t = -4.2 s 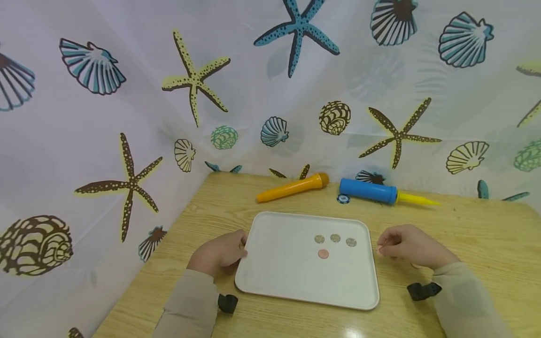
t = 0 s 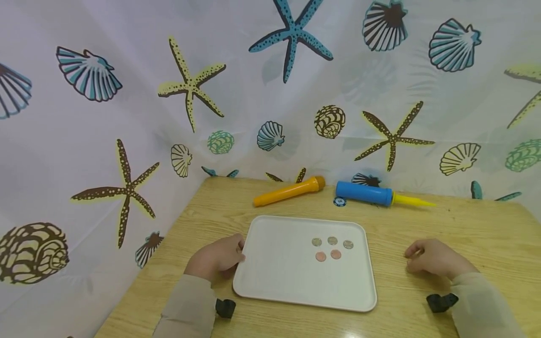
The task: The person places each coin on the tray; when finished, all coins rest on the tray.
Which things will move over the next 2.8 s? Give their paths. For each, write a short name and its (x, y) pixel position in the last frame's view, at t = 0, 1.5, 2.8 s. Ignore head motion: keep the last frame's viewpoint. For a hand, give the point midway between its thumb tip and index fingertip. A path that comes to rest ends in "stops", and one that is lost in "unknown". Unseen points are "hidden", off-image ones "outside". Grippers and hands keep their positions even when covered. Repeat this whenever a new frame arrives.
copper coin: hidden (392, 258) (349, 256)
right hand: (378, 251) (364, 246) (327, 248)

